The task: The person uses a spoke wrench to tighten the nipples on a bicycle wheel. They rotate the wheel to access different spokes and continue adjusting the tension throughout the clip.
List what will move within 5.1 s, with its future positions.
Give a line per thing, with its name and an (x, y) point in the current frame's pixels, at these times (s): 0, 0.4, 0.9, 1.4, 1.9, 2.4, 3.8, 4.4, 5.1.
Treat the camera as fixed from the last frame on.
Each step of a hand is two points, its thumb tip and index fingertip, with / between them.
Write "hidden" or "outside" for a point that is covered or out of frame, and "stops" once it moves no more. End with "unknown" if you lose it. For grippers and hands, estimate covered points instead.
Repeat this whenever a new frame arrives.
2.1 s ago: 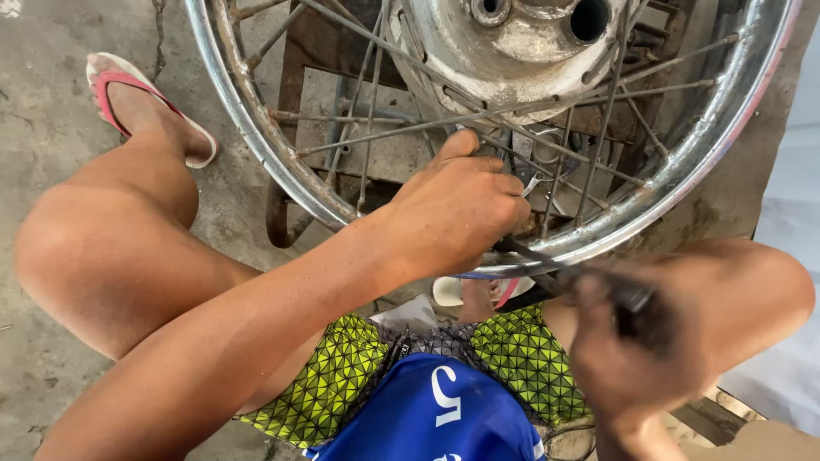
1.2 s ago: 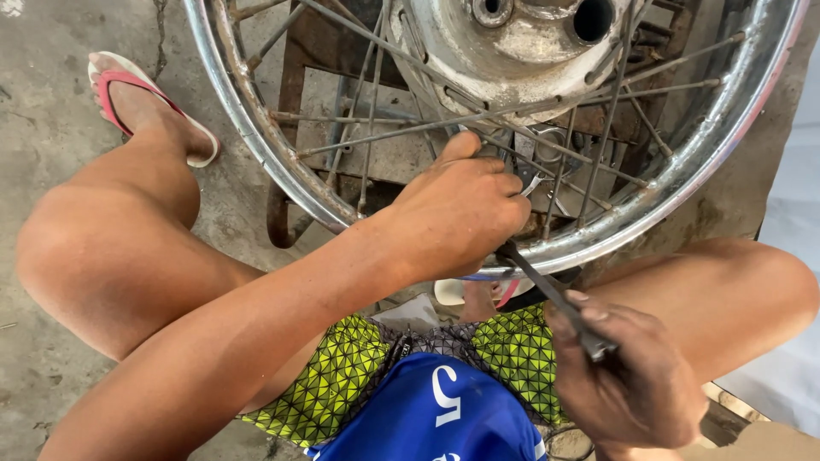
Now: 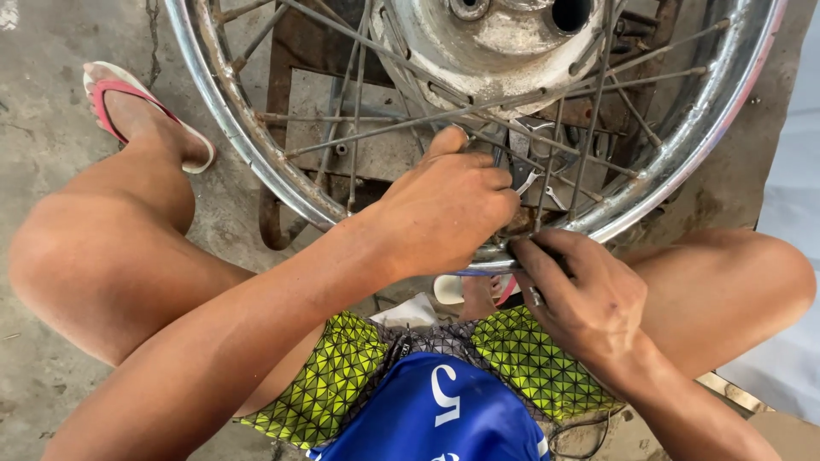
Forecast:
metal spoke wrench: (529, 279) (540, 287) (541, 286) (551, 285) (578, 295) (698, 290) (595, 241) (578, 278) (585, 206)
left hand: (472, 224)/(481, 222) (471, 228)/(482, 220) (499, 265)/(518, 245) (495, 273)/(502, 273) (504, 273)/(501, 284) (502, 275)/(503, 286) (503, 279)/(517, 269) (501, 280)/(506, 271) (496, 281)/(508, 276)
right hand: (528, 257)/(524, 236) (526, 260)/(523, 239) (522, 259)/(527, 240) (529, 258)/(537, 242) (565, 291)/(569, 261) (772, 322)/(767, 314) (606, 242)/(646, 212) (606, 283)/(639, 276) (604, 204)/(634, 164)

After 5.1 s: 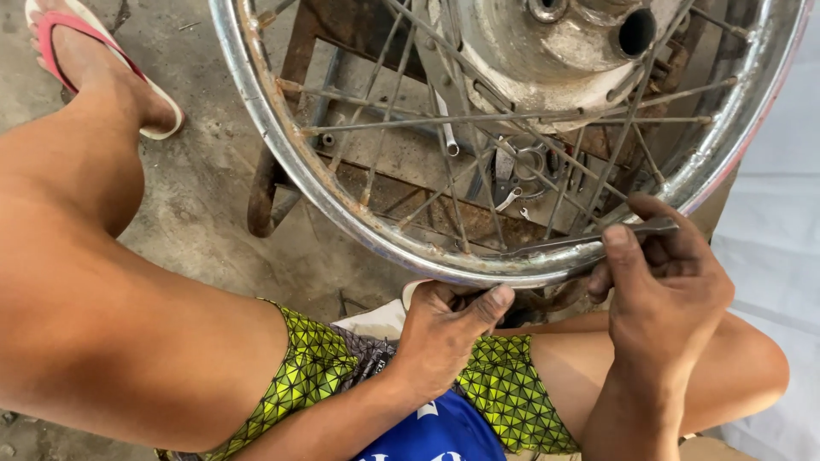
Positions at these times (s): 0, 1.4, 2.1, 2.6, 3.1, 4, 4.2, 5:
metal spoke wrench: (593, 238) (502, 312) (620, 283) (568, 307) (588, 269) (561, 319) (537, 317) (603, 266)
left hand: (506, 299)/(513, 295) (497, 333)/(506, 303) (492, 306)/(496, 295) (492, 278)/(493, 288) (494, 280)/(498, 289) (497, 285)/(494, 297) (496, 290)/(488, 312) (472, 276)/(507, 285)
right hand: (614, 239)/(643, 207) (502, 345)/(497, 333) (643, 283)/(702, 279) (577, 336)/(623, 343) (608, 265)/(661, 251) (564, 338)/(621, 356) (535, 372)/(561, 350) (626, 272)/(649, 257)

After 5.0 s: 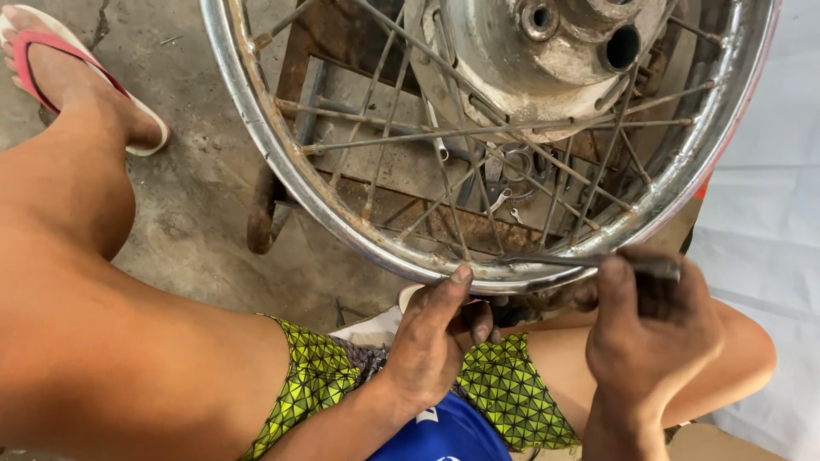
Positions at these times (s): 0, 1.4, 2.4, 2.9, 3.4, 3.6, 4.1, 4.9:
metal spoke wrench: (587, 262) (552, 311) (596, 262) (555, 316) (584, 257) (613, 273) (564, 310) (570, 308)
left hand: (463, 280)/(498, 286) (461, 279)/(478, 297) (478, 286)/(487, 295) (479, 289)/(475, 310) (480, 286)/(493, 296) (480, 284)/(493, 299) (482, 286)/(498, 303) (482, 291)/(486, 312)
right hand: (608, 267)/(629, 251) (565, 303)/(598, 310) (625, 259)/(636, 256) (559, 319)/(585, 328) (613, 251)/(614, 255) (637, 277)/(644, 277) (573, 312)/(602, 311) (582, 312)/(607, 318)

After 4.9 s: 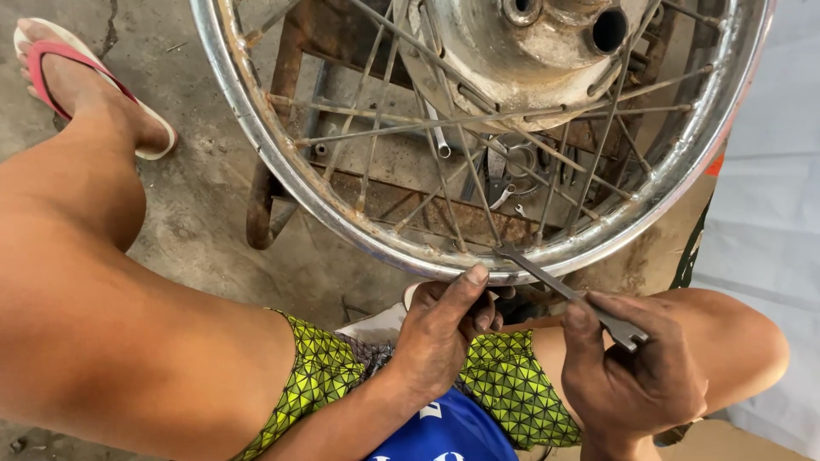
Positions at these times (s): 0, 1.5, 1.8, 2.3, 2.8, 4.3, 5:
metal spoke wrench: (570, 296) (601, 237) (594, 310) (515, 314) (565, 294) (612, 279) (598, 258)
left hand: (479, 280)/(485, 302) (477, 282)/(495, 294) (478, 283)/(490, 295) (474, 285)/(479, 309) (471, 282)/(487, 284) (473, 217)/(480, 173) (489, 235)/(495, 181)
right hand: (583, 300)/(609, 305) (636, 231)/(632, 227) (616, 296)/(636, 302) (507, 341)/(522, 326) (564, 302)/(591, 289) (637, 287)/(664, 282) (609, 264)/(639, 262)

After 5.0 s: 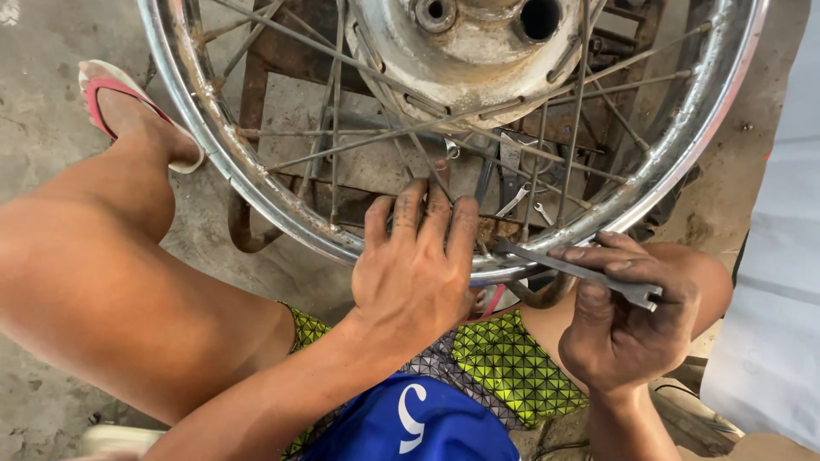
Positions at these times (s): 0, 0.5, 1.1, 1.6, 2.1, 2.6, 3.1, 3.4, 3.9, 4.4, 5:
metal spoke wrench: (577, 271) (580, 283) (550, 276) (555, 295) (517, 308) (590, 279) (508, 324) (519, 315) (575, 295) (508, 325) (477, 320)
left hand: (462, 247)/(462, 191) (463, 256)/(464, 194) (467, 243)/(461, 195) (470, 253)/(462, 192) (463, 259)/(460, 201) (465, 249)/(458, 203) stops
right hand: (590, 278)/(622, 276) (595, 287)/(637, 282) (548, 273)/(578, 267) (555, 298)/(598, 292) (511, 322)/(531, 311) (605, 280)/(644, 276) (511, 334)/(528, 345) (517, 310)/(537, 317) (580, 293)/(615, 293) (507, 332)/(537, 348) (474, 323)/(488, 323)

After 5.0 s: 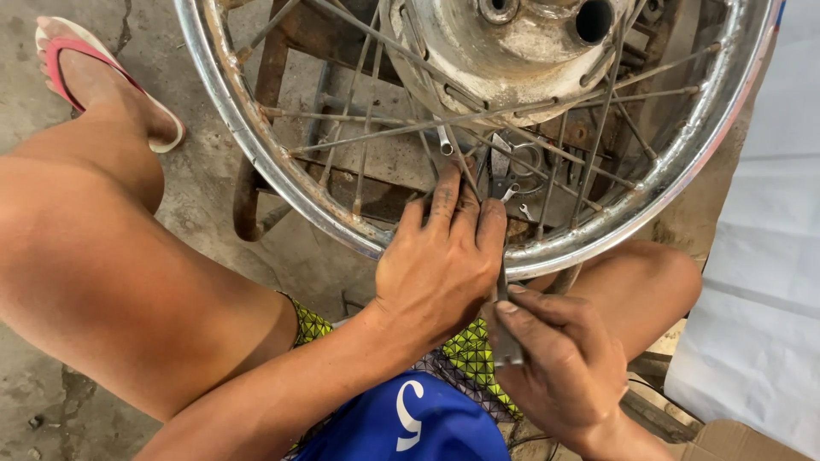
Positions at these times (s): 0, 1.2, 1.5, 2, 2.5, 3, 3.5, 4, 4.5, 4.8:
metal spoke wrench: (504, 307) (531, 306) (586, 226) (548, 308) (541, 307) (606, 287) (514, 311) (590, 239) (527, 312) (533, 305)
right hand: (498, 311)/(518, 310) (529, 304)/(565, 312) (594, 225)/(609, 213) (538, 313)/(573, 313) (528, 301)/(556, 303) (601, 290)/(632, 282) (504, 312)/(531, 316) (595, 239)/(608, 236) (520, 312)/(547, 322) (522, 298)/(552, 299)

